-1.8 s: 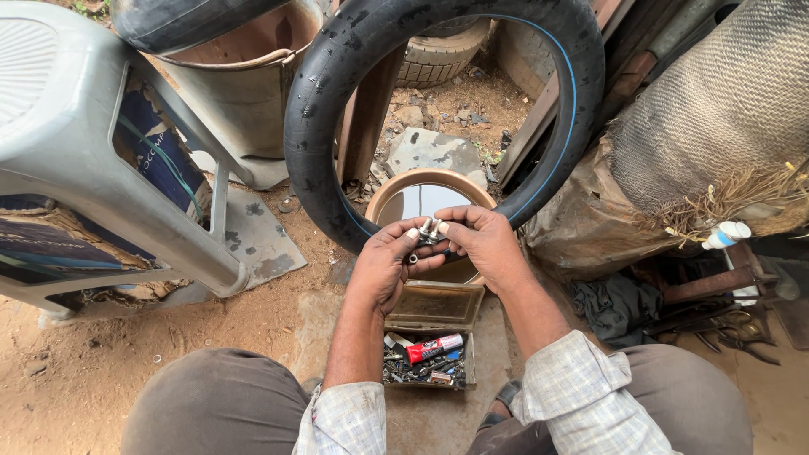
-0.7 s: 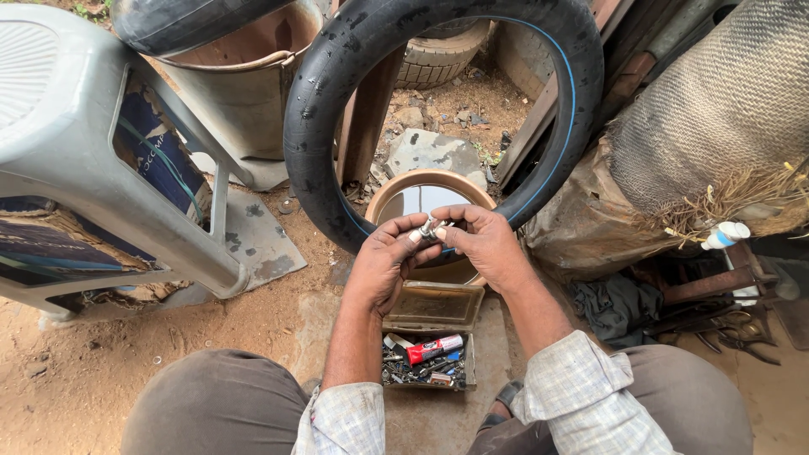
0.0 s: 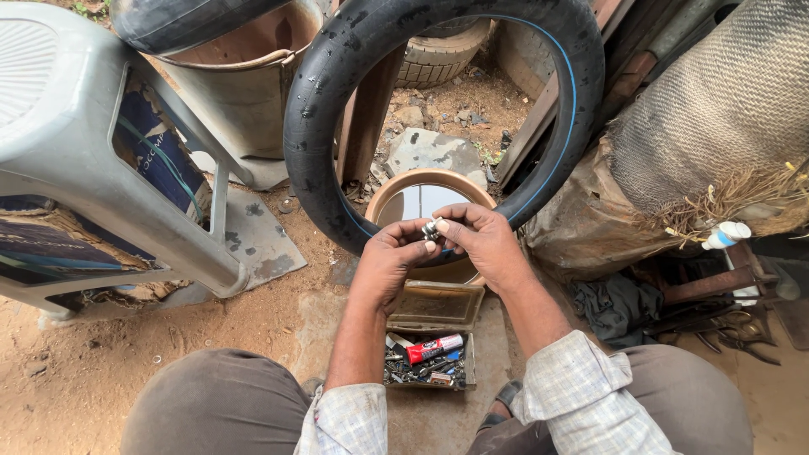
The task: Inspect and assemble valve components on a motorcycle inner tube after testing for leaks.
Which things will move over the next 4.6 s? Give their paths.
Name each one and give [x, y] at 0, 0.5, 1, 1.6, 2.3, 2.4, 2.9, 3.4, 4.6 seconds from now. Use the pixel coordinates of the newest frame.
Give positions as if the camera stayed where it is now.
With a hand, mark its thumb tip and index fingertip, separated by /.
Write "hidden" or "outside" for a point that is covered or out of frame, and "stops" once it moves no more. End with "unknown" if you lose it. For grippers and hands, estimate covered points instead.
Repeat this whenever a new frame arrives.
metal tire valve stem: [429, 231] [417, 217] [414, 216] [411, 217] [408, 224] [410, 223] [412, 220] [409, 218] [422, 221]
metal tire valve stem: [436, 227] [449, 212] [445, 216] [460, 211] [466, 233] [466, 231] [466, 218] [467, 215] [476, 215]
left hand: [430, 243]/[431, 225] [405, 219]/[415, 211] [405, 218]/[413, 206] [400, 218]/[412, 208] [393, 224]/[410, 211] [396, 229]/[410, 209] [403, 221]/[410, 203] [399, 220]/[406, 206] [412, 222]/[420, 207]
right hand: [443, 224]/[437, 216] [459, 210]/[448, 199] [452, 220]/[443, 204] [478, 196]/[454, 190] [462, 211]/[449, 206] [461, 212]/[449, 206] [456, 219]/[453, 203] [477, 203]/[463, 205] [491, 199]/[473, 204]

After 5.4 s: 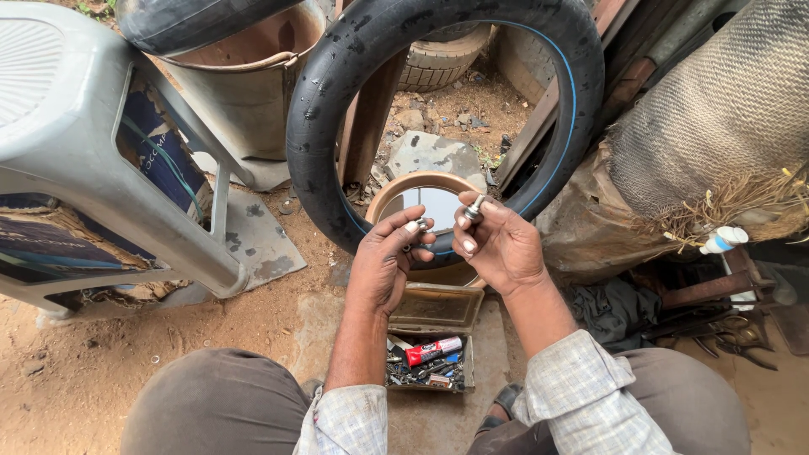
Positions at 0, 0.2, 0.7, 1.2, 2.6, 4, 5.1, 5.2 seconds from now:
metal tire valve stem: [421, 224] [418, 220] [418, 224] [420, 225] [424, 230] [436, 238] [410, 230] [411, 232]
metal tire valve stem: [473, 210] [470, 208] [466, 212] [469, 213] [434, 228] [447, 231] [453, 213] [450, 217]
left hand: [412, 225]/[419, 209] [414, 224]/[404, 206] [421, 231]/[421, 213] [419, 229]/[421, 212] [425, 235]/[424, 219] [436, 238]/[434, 220] [404, 229]/[406, 218] [400, 230]/[405, 220]
right hand: [490, 205]/[464, 199] [483, 211]/[466, 197] [469, 220]/[473, 206] [480, 201]/[457, 194] [439, 230]/[436, 221] [453, 216]/[441, 220] [451, 217]/[443, 206] [452, 216]/[439, 209]

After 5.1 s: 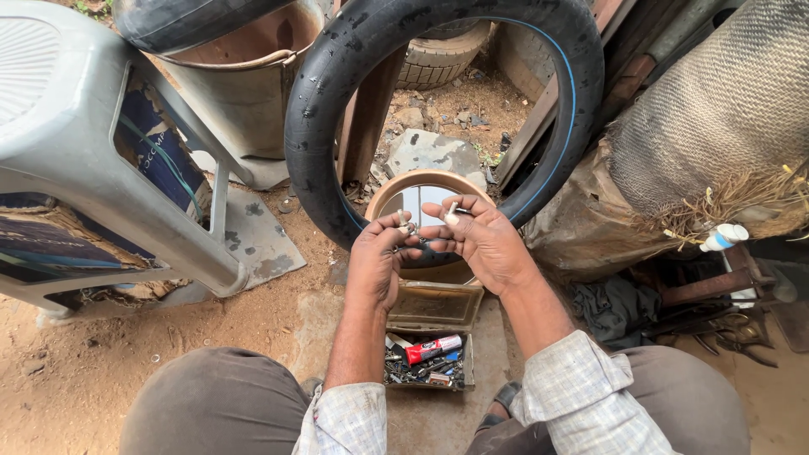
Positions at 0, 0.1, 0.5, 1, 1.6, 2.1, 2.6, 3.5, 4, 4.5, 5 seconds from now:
metal tire valve stem: [410, 227] [411, 230] [408, 231] [405, 232] [401, 234] [400, 230] [393, 224] [422, 225] stops
metal tire valve stem: [453, 211] [450, 215] [438, 221] [435, 224] [435, 226] [432, 224] [435, 219] [432, 225] stops
left hand: [403, 227]/[405, 216] [400, 228]/[404, 218] [421, 226]/[424, 221] [422, 225]/[427, 226] [427, 229]/[428, 226] [427, 229]/[426, 220] [407, 226]/[400, 203] [418, 222]/[419, 218] [414, 220]/[424, 220] stops
right hand: [450, 214]/[443, 204] [452, 214]/[439, 206] [454, 214]/[443, 208] [448, 223]/[439, 211] [442, 227]/[438, 221] [443, 225]/[437, 221] [446, 221]/[439, 209] [444, 222]/[438, 214] stops

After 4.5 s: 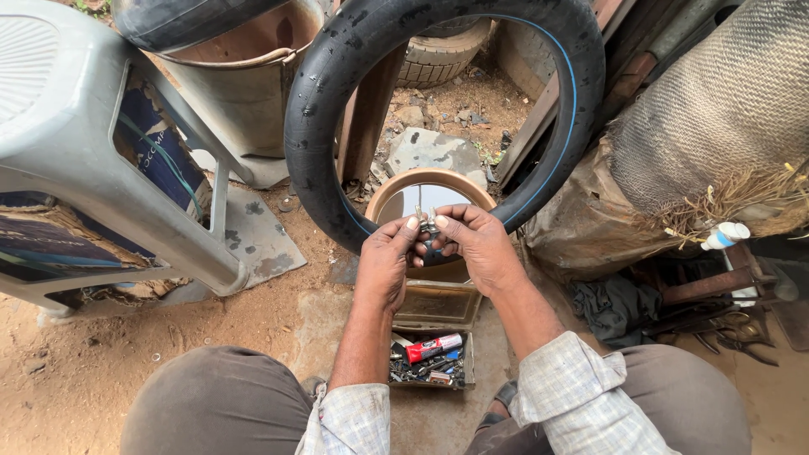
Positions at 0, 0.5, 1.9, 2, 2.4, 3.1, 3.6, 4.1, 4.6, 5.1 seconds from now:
red and white glue tube: [434, 346] [434, 346] [423, 339] [424, 346] [416, 343] [418, 306] [430, 316] stops
flat blue patch packet: [454, 355] [454, 355] [454, 355] [454, 355] [454, 355] [454, 355] [437, 345] [425, 338] hidden hidden
left hand: [414, 220]/[425, 220] [413, 219]/[425, 219] [389, 227]/[395, 238] [391, 231]/[396, 243] [394, 234]/[396, 246] [405, 282]/[403, 281] [414, 269]/[410, 269] stops
right hand: [442, 220]/[436, 215] [442, 219]/[437, 216] [436, 333]/[438, 336] [437, 332]/[439, 335] [434, 343]/[436, 341] [436, 292]/[429, 286] [454, 349]/[439, 328] [451, 351]/[435, 350] [423, 348]/[420, 343] [425, 337]/[424, 345]

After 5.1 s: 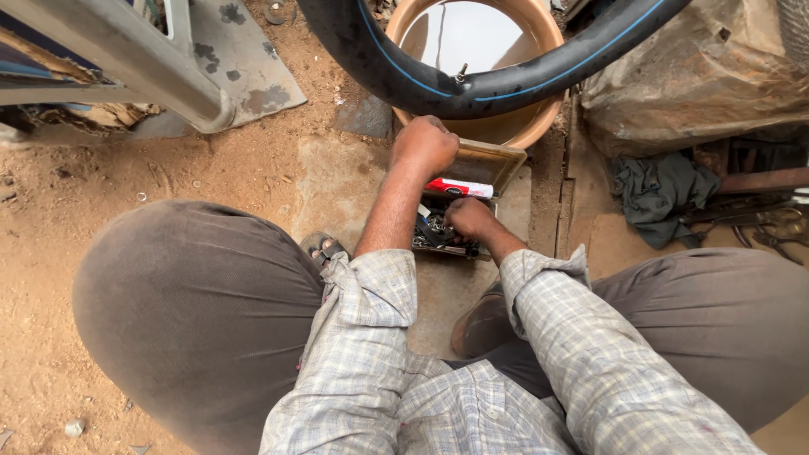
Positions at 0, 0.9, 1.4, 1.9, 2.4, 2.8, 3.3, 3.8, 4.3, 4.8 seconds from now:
metal tire valve stem: hidden hidden hidden hidden [487, 75] [493, 73] [497, 79] [508, 81] stops
metal tire valve stem: hidden hidden [458, 198] [458, 165] [533, 75] [542, 74] stops
left hand: [453, 140]/[446, 138] [451, 142]/[446, 137] [456, 178]/[429, 172] [449, 164]/[451, 165] [521, 88]/[522, 69] [531, 85]/[534, 62] [532, 93]/[535, 72] [544, 96]/[548, 71] [538, 92]/[544, 71] [537, 90]/[542, 73]
right hand: [447, 216]/[445, 223] [447, 235]/[441, 226] [456, 203]/[450, 205] [479, 182]/[476, 172] [553, 83]/[544, 62] [554, 91]/[551, 61] [560, 81]/[544, 82] [569, 86]/[550, 93] [578, 77]/[556, 94] [571, 73]/[551, 97]

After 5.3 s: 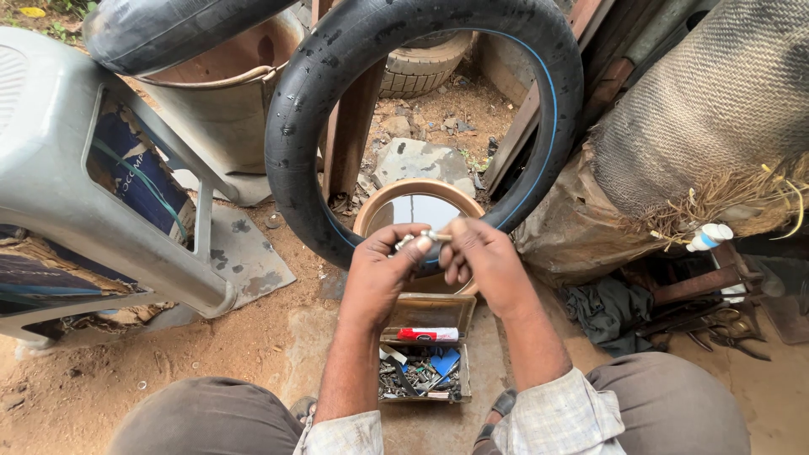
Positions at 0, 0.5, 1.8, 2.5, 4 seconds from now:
metal tire valve stem: [435, 236] [430, 237] [422, 244] [413, 237] [429, 237]
left hand: [425, 241]/[427, 232] [416, 237]/[429, 235] [399, 234]/[418, 229] [384, 230]/[408, 223] [397, 233]/[414, 225]
right hand: [459, 225]/[441, 241] [437, 246]/[434, 233] [434, 242]/[428, 233] [404, 277]/[411, 259] [434, 240]/[431, 231]

